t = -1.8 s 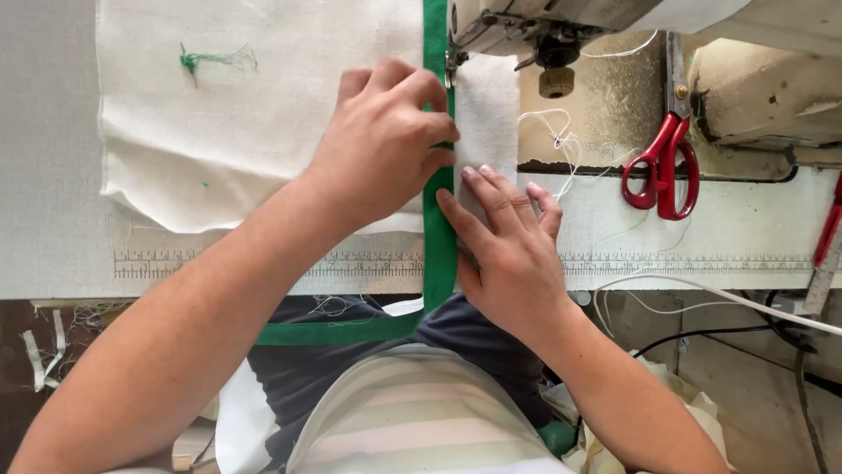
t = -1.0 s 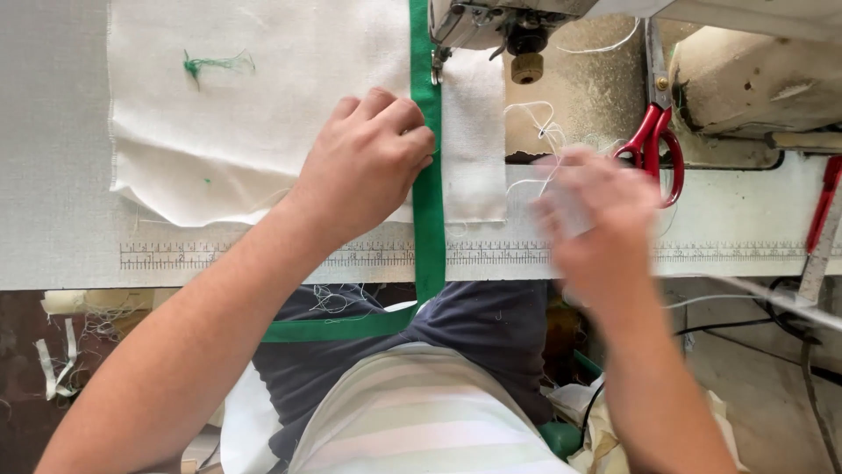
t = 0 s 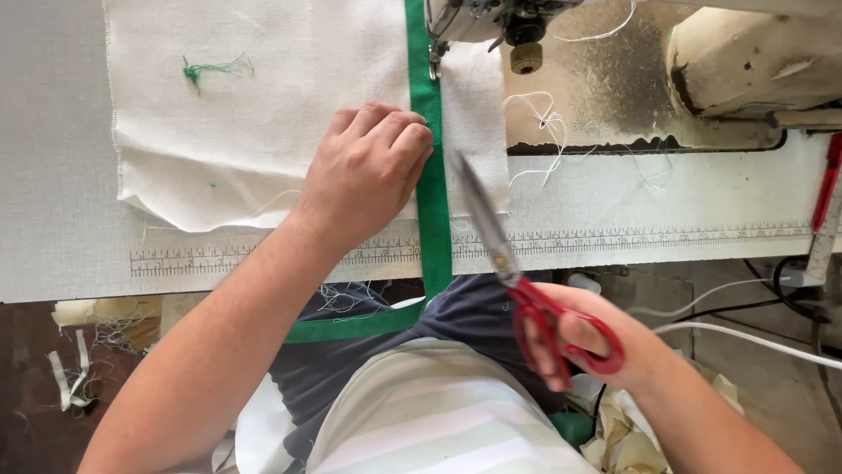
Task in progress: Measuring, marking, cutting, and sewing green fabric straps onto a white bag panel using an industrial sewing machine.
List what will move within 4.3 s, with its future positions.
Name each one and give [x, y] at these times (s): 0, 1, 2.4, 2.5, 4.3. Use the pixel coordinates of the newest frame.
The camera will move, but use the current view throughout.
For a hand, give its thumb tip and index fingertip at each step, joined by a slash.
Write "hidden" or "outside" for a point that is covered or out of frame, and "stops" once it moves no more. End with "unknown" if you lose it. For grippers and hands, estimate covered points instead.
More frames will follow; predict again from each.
red-handled scissors: [516, 283] [492, 254] [687, 154] stops
metal ruler: [825, 244] [825, 244] [825, 244] [825, 244] [407, 282]
red pen: [828, 182] [828, 182] [828, 182] [828, 182] [777, 229]
left hand: [425, 140]/[418, 146] [379, 167]/[409, 169] [431, 206]/[415, 131] [436, 202]/[426, 132] [400, 209]/[399, 179]
right hand: [570, 327]/[533, 342] [541, 279]/[507, 311] [828, 220]/outside [808, 226]/outside [788, 233]/[804, 261]

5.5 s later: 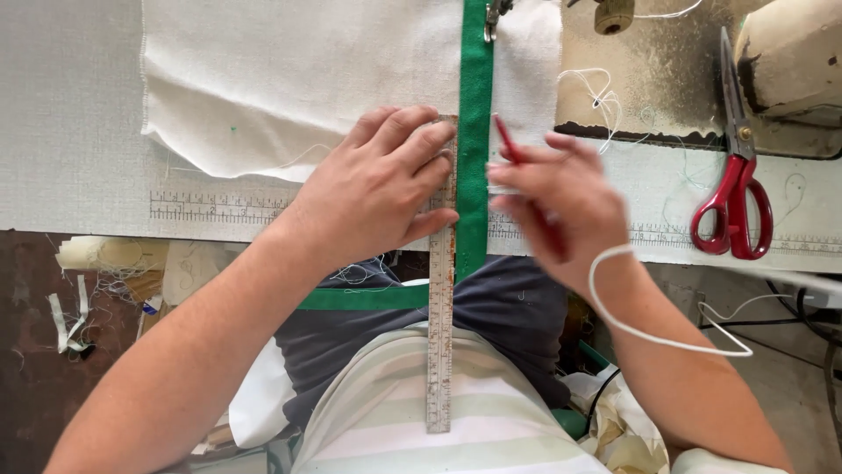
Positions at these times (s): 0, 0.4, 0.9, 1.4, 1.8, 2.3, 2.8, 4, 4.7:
metal ruler: [442, 274] [441, 275] [441, 276] [443, 274] [443, 272] [448, 265] [461, 267] hidden outside
red pen: [529, 184] [568, 69] [548, 84] [552, 90] [563, 83] outside outside stops
left hand: [460, 215]/[441, 160] [470, 213]/[457, 150] [470, 207]/[451, 160] [470, 206]/[451, 160] [469, 206]/[450, 158] [466, 185]/[460, 127] [439, 158]/[440, 112] [500, 152]/[488, 69] [489, 166]/[482, 77]
right hand: [496, 199]/[499, 182] [519, 72]/[512, 85] [490, 86]/[505, 94] [504, 87]/[517, 98] [509, 84]/[522, 97] outside [526, 338]/[506, 317] unknown

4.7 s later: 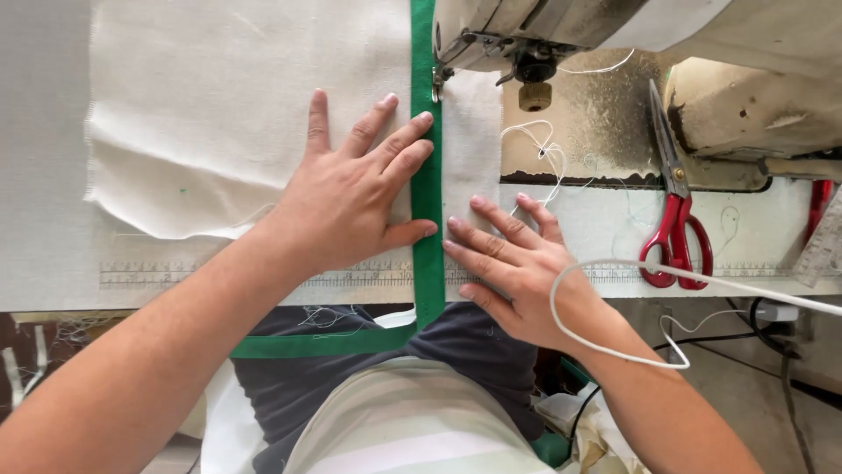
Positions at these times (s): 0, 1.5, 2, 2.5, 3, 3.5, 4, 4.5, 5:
white fabric panel: [289, 99] [286, 14] [289, 3] outside [295, 4] [290, 1] outside [287, 160] [283, 164]
green fabric strap: [428, 257] [426, 177] [427, 179] [430, 170] [427, 180] [428, 176] [429, 173] [467, 137] [496, 141]
red-handled scissors: [678, 195] [678, 195] [678, 195] [678, 195] [684, 204] [550, 173] [640, 265] [697, 128] [676, 133]
left hand: [440, 227]/[430, 141] [441, 142]/[436, 40] [440, 143]/[438, 37] [449, 119]/[440, 32] [441, 46]/outside unknown

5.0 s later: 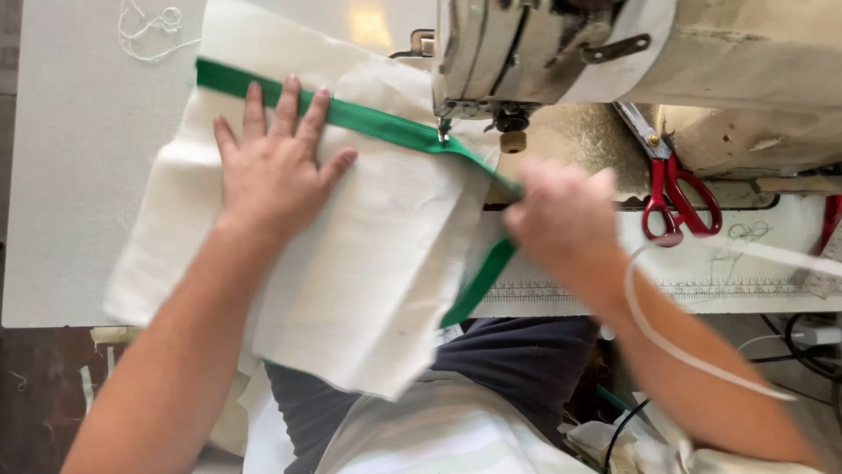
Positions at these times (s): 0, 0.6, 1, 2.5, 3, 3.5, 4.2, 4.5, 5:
white fabric panel: [316, 204] [351, 237] [339, 226] [341, 211] [336, 203] [338, 204] [497, 233] [501, 247] [517, 246]
green fabric strap: [493, 178] [503, 134] [500, 144] [531, 136] [524, 131] [526, 135] [428, 156] [424, 158] [431, 177]
left hand: [358, 152]/[325, 92] [433, 203]/[414, 132] [434, 213]/[429, 145] [435, 188]/[430, 139] [433, 180]/[427, 129] [332, 124]/[345, 92] [396, 262]/[386, 220] [431, 238]/[428, 171] [449, 290]/[439, 202]
right hand: [525, 202]/[523, 192] [521, 164]/[542, 158] [507, 151]/[489, 149] [727, 201]/[765, 178] unknown

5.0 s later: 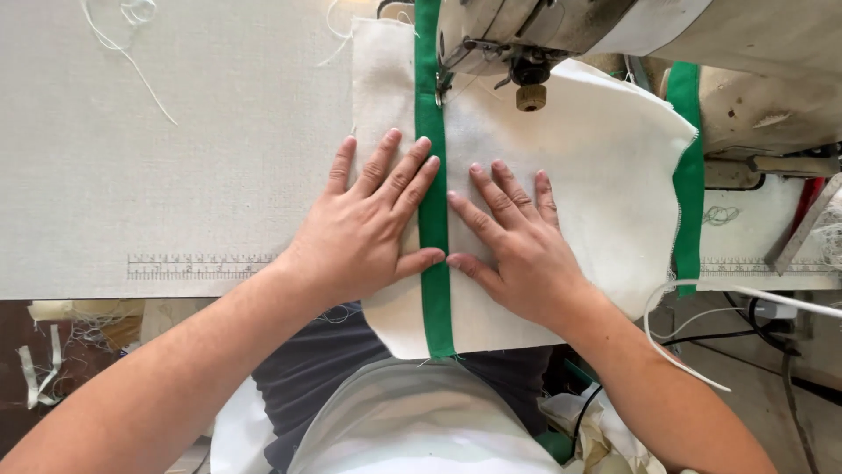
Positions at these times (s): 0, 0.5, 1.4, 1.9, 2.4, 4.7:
white fabric panel: [520, 211] [522, 169] [515, 147] [509, 108] [509, 73] [96, 12]
green fabric strap: [429, 132] [429, 104] [427, 105] [423, 79] [426, 67] [53, 83]
left hand: [445, 257]/[437, 160] [443, 227]/[434, 125] [437, 254]/[433, 160] [435, 207]/[430, 113] [439, 145]/[431, 52] [287, 103]/[195, 110]
right hand: [450, 259]/[450, 195] [444, 235]/[443, 166] [449, 268]/[446, 202] [446, 225]/[444, 158] [449, 166]/[452, 98] [723, 203]/[715, 172]

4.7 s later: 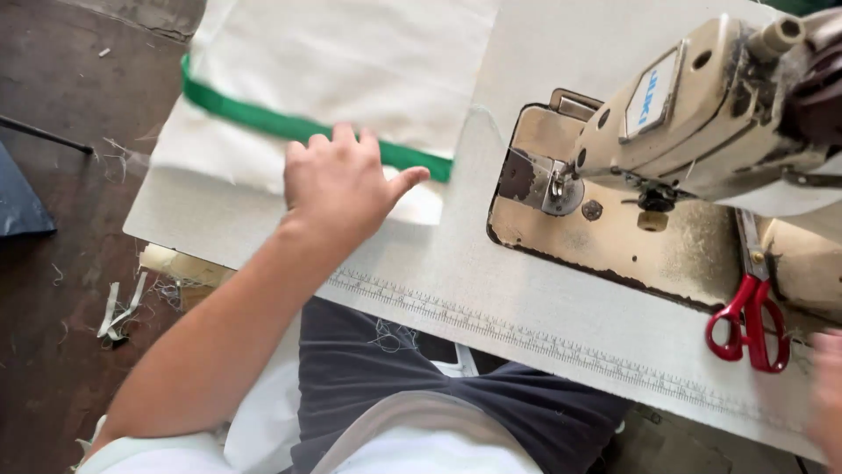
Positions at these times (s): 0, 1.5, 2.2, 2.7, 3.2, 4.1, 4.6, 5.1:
white fabric panel: [329, 86] [337, 201] [337, 201] [326, 183] [346, 185] [387, 188] [407, 232] [387, 221]
green fabric strap: [276, 121] [448, 268] [448, 268] [402, 265] [432, 299] [490, 368] [546, 391] [511, 399]
red-handled scissors: [755, 276] [514, 316] [733, 297] [754, 309] stops
left hand: [428, 173]/[355, 159] [473, 305]/[442, 216] [454, 290]/[433, 254] [393, 303]/[400, 236] unknown
right hand: [814, 368]/[809, 335] [494, 389]/[556, 394] [695, 330]/[737, 346] [510, 300]/[508, 229] [719, 268]/[741, 244] [457, 467]/[477, 462] [540, 458]/[531, 453] [502, 396]/[480, 383]

